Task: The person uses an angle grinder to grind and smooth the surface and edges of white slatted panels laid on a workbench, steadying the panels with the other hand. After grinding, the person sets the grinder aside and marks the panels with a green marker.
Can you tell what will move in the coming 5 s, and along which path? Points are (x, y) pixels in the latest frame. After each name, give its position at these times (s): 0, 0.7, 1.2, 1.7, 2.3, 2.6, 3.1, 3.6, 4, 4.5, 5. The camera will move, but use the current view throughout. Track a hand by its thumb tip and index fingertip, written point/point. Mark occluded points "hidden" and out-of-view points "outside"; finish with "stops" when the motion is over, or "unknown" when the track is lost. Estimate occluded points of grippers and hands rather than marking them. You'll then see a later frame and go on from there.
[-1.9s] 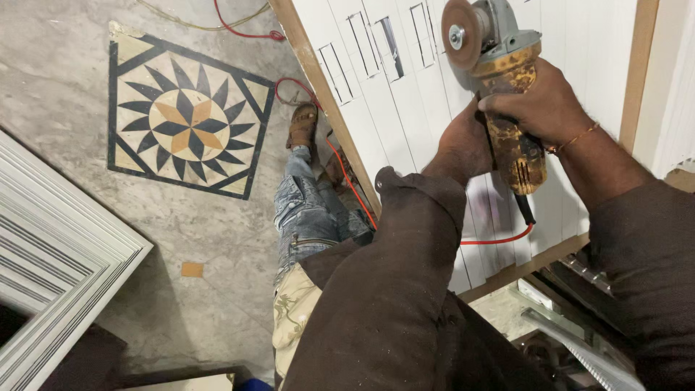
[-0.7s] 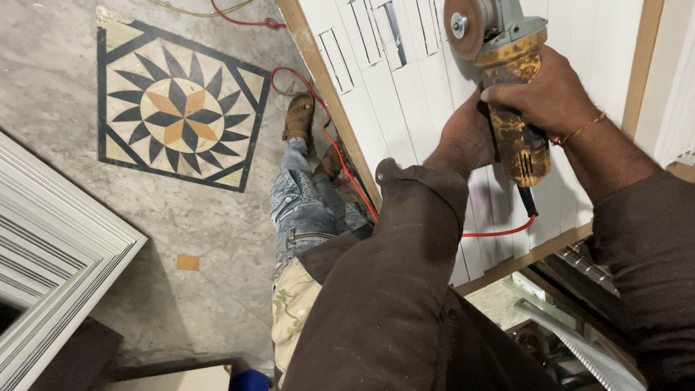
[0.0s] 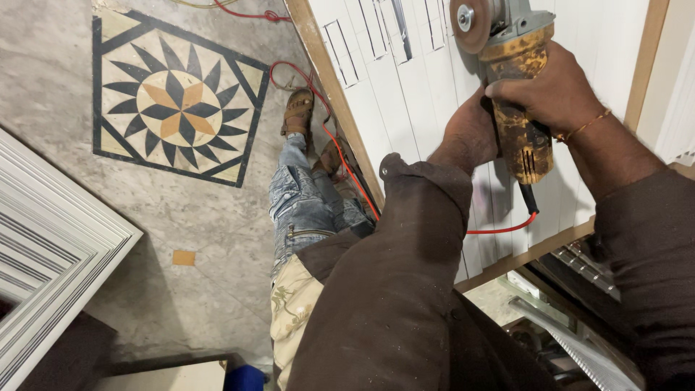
yellow and grey angle grinder: (516, 81) (487, 118) (475, 130) (474, 144) (462, 142) (455, 138) (440, 133) (421, 134) (405, 134) (439, 176) (418, 166)
left hand: (505, 149)/(515, 118) (481, 176)/(492, 144) (474, 183)/(483, 151) (474, 192)/(482, 161) (463, 197)/(472, 171) (457, 196)/(469, 171) (438, 197)/(450, 174) (426, 202)/(437, 180) (420, 211)/(418, 183) (438, 236)/(416, 202) (429, 217)/(430, 178)
right hand: (490, 93)/(506, 61) (464, 126)/(481, 95) (455, 140)/(473, 108) (453, 155)/(469, 123) (441, 151)/(454, 119) (434, 148)/(448, 115) (418, 142)/(431, 109) (399, 143)/(413, 109) (382, 145)/(396, 114) (421, 189)/(430, 155) (394, 178)/(406, 148)

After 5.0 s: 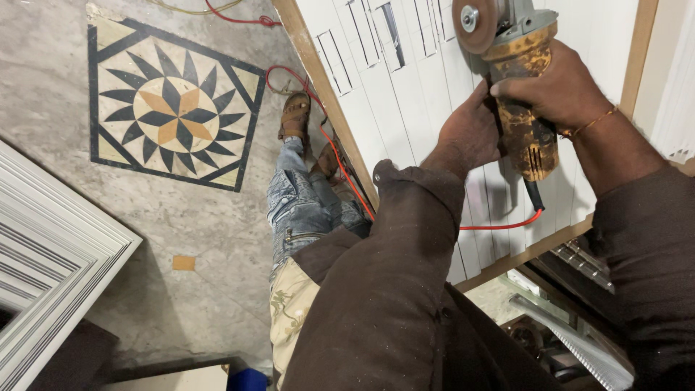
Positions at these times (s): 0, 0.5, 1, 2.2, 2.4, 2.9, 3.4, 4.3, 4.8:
yellow and grey angle grinder: (520, 78) (504, 81) (497, 83) (495, 94) (496, 94) (490, 96) (490, 90) (498, 92) (542, 99)
left hand: (512, 143)/(513, 108) (498, 144)/(499, 115) (486, 150)/(477, 125) (489, 160)/(488, 131) (489, 158)/(485, 132) (481, 162)/(472, 136) (484, 169)/(486, 135) (488, 193)/(494, 154) (497, 200)/(498, 152)
right hand: (496, 90)/(505, 64) (483, 95)/(496, 65) (478, 97)/(488, 69) (475, 109)/(486, 79) (475, 110)/(490, 80) (468, 110)/(476, 82) (468, 104)/(477, 74) (473, 106)/(487, 67) (522, 107)/(525, 75)

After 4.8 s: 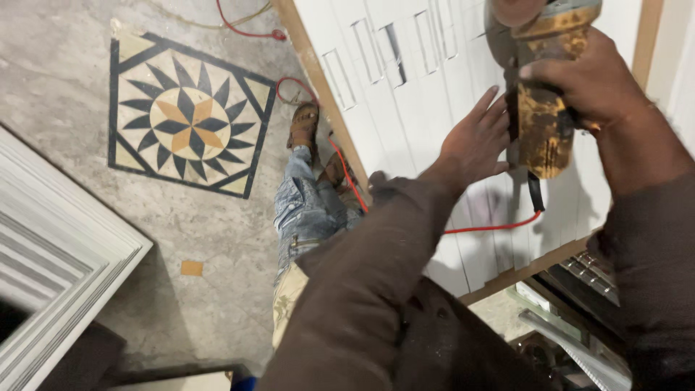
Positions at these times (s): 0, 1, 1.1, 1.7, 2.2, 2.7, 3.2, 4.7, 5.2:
yellow and grey angle grinder: (545, 63) (560, 90) (564, 91) (560, 96) (566, 96) (571, 102) (575, 104) (566, 106) (554, 92)
left hand: (509, 165)/(510, 122) (542, 86)/(566, 69) (582, 88)/(599, 84) (585, 81)/(623, 89) (545, 100)/(569, 75) (591, 96)/(622, 94) (582, 95)/(610, 82) (507, 201)/(515, 156) (499, 195)/(504, 160)
right hand: (528, 69)/(531, 45) (536, 108)/(551, 86) (537, 104)/(558, 87) (533, 113)/(549, 92) (541, 109)/(558, 89) (547, 117)/(566, 94) (548, 120)/(566, 97) (547, 114)/(556, 93) (534, 104)/(547, 80)

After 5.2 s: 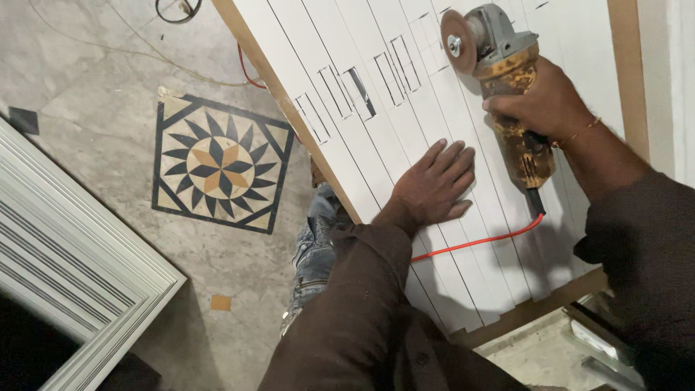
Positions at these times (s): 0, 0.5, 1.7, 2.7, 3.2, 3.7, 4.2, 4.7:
yellow and grey angle grinder: (510, 92) (504, 90) (497, 89) (495, 94) (493, 97) (492, 95) (489, 86) (485, 81)
left hand: (466, 204)/(466, 168) (462, 198)/(462, 162) (453, 191)/(457, 161) (451, 191)/(453, 162) (450, 192)/(452, 162) stops
right hand: (490, 106)/(503, 81) (484, 105)/(498, 78) (480, 102)/(488, 83) (474, 106)/(493, 74) (473, 108)/(490, 78) (473, 106)/(482, 82) (471, 98)/(488, 76) (461, 88)/(470, 69)

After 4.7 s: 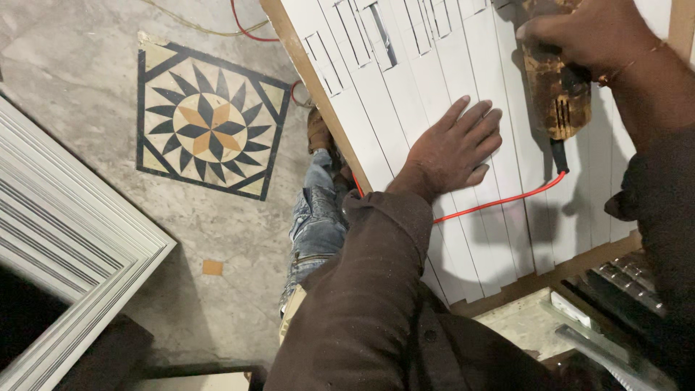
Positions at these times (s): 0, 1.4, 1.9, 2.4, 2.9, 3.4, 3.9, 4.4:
yellow and grey angle grinder: (552, 26) (538, 66) (538, 65) (537, 66) (538, 65) (537, 66) (536, 64) (535, 56)
right hand: (522, 35)/(532, 10) (519, 80)/(529, 51) (514, 79)/(528, 54) (514, 80)/(536, 41) (514, 79)/(530, 43) (513, 79)/(528, 44) (512, 78)/(523, 53) (514, 72)/(531, 35)

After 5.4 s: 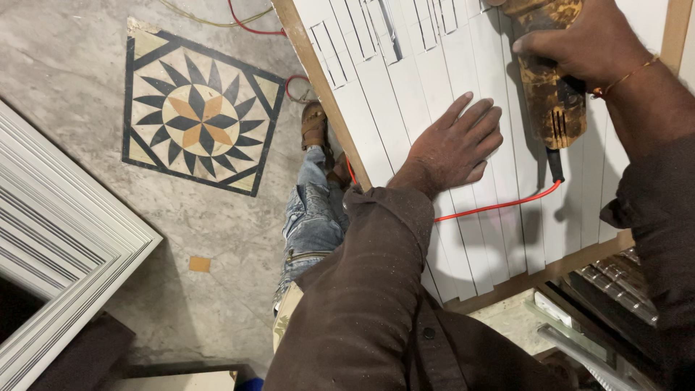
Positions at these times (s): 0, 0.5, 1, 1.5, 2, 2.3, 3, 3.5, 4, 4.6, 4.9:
yellow and grey angle grinder: (546, 36) (544, 31) (541, 21) (546, 26) (598, 178) (527, 251) (551, 284) (558, 313) (561, 340) (547, 326) (519, 298)
long white slat with rectangular cut: (328, 54) (328, 54) (328, 54) (328, 54) (328, 54) (328, 54) (328, 54) (328, 54) (328, 54) (328, 54) outside
left hand: (482, 161)/(488, 129) (482, 161)/(488, 128) (480, 160)/(487, 128) (477, 160)/(483, 128) (464, 151)/(473, 111) (446, 150)/(462, 106) (431, 320)/(447, 290) (351, 290)/(352, 249) (348, 294)/(349, 267) (383, 276)/(390, 246) (377, 214)/(395, 174)
right hand: (520, 50)/(535, 21) (520, 44)/(532, 21) (517, 34)/(527, 7) (525, 30)/outside (605, 190)/(576, 160) (540, 250)/(514, 225) (570, 288)/(549, 259) (590, 317)/(554, 289) (586, 344)/(564, 313) (566, 333)/(550, 301) (529, 300)/(501, 273)

